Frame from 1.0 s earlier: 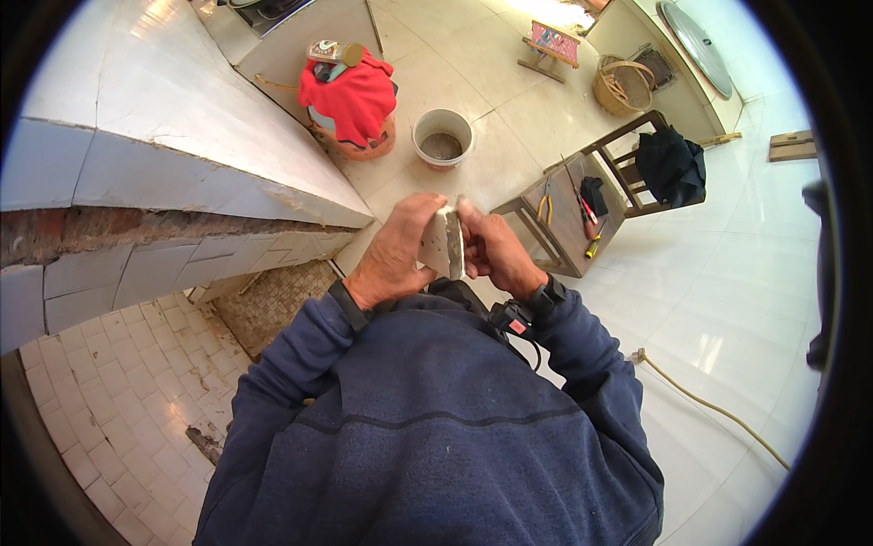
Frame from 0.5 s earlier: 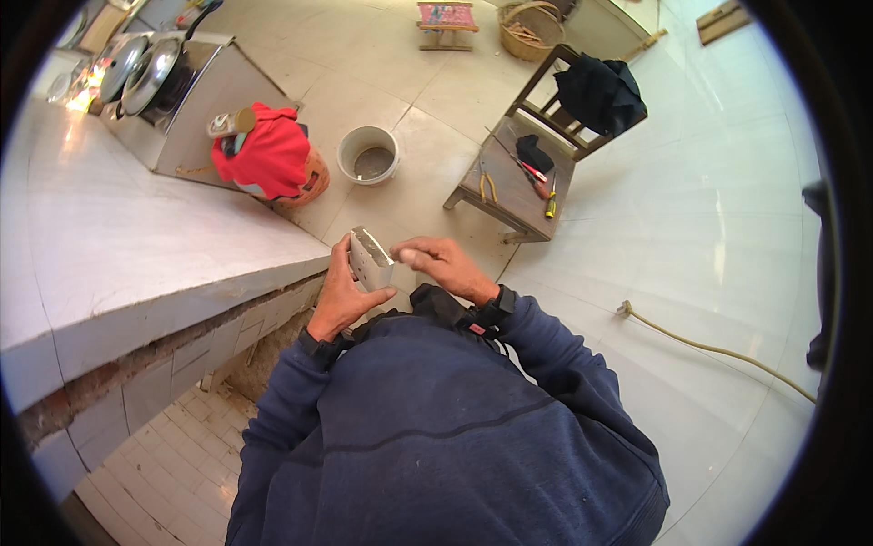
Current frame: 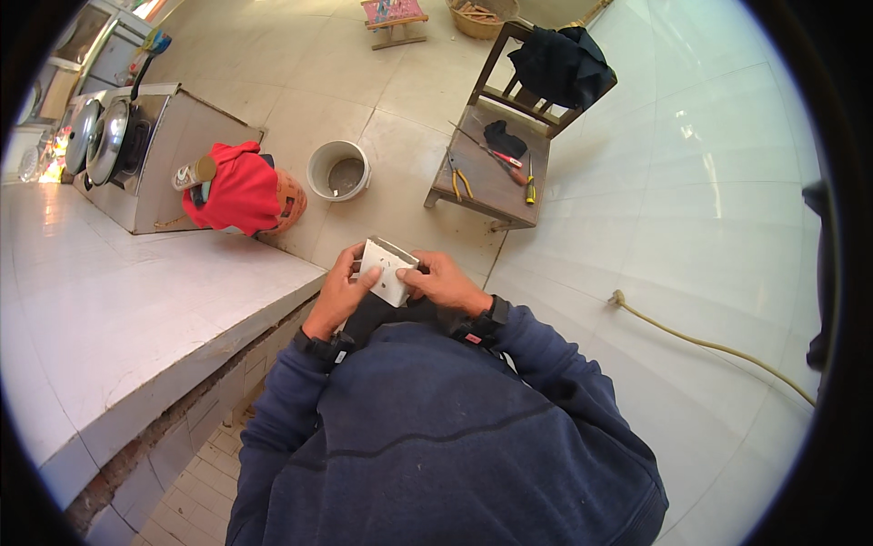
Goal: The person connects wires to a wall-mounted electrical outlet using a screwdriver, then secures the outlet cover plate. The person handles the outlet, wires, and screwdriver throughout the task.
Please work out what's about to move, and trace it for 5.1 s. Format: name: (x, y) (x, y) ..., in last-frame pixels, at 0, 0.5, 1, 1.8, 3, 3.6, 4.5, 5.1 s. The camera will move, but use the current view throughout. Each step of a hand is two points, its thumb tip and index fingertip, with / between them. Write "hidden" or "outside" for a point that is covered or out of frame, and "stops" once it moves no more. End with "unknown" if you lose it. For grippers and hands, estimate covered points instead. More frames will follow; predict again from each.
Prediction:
white electrical outlet: (387, 270) (367, 235) (371, 214) (397, 214) (399, 144) (360, 134) (354, 143) (324, 162)
small red-handled screwdriver: (503, 157) (503, 157) (503, 157) (496, 160) (485, 133) (377, 142) (369, 134) (341, 149)
left hand: (380, 273)/(369, 245) (358, 219)/(372, 215) (373, 205)/(380, 202) (403, 208)/(401, 209) (407, 150)/(402, 142) (367, 144)/(363, 127) (361, 153)/(354, 137) (333, 167)/(325, 156)
right hand: (397, 273)/(397, 277) (389, 227)/(385, 236) (461, 193)/(461, 193) (505, 175)/(505, 175) (491, 150)/(487, 143) (397, 174)/(380, 143) (402, 168)/(374, 133) (373, 174)/(350, 152)

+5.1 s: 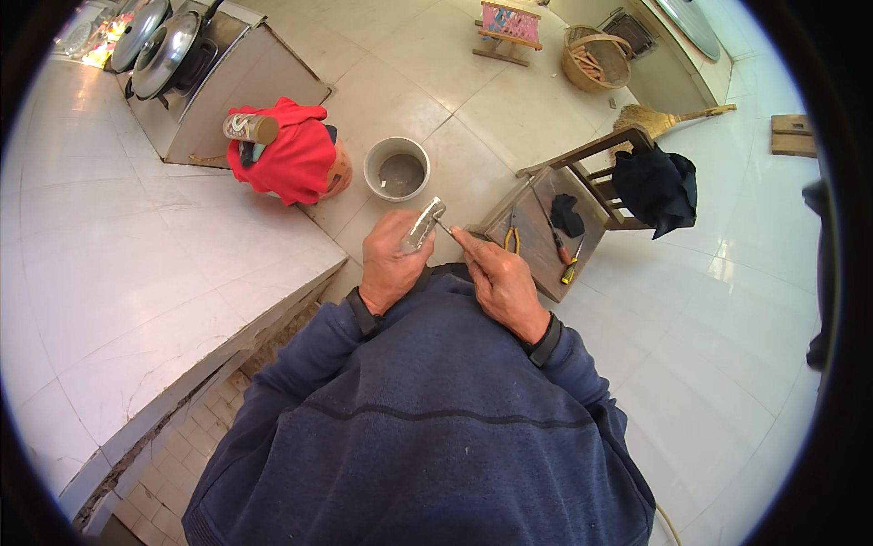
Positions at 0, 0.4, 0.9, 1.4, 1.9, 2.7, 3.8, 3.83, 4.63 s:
white electrical outlet: (423, 225) (414, 223) (415, 214) (412, 211) (399, 209) (398, 208) (396, 202) (395, 202) (387, 197)
small red-handled screwdriver: (452, 233) (441, 227) (439, 222) (435, 213) (410, 230) (421, 220) (417, 205) (416, 205) (405, 218)
left hand: (430, 235)/(426, 220) (424, 231)/(418, 217) (422, 224)/(416, 210) (416, 223)/(411, 207) (408, 223)/(405, 203) (406, 218)/(401, 200) (402, 208)/(399, 192) stops
right hand: (468, 263)/(455, 231) (458, 252)/(445, 220) (454, 248)/(439, 217) (452, 236)/(438, 204) (435, 248)/(414, 216) (435, 237)/(419, 208) (431, 236)/(416, 208) (431, 232)/(417, 203) (432, 239)/(415, 208)

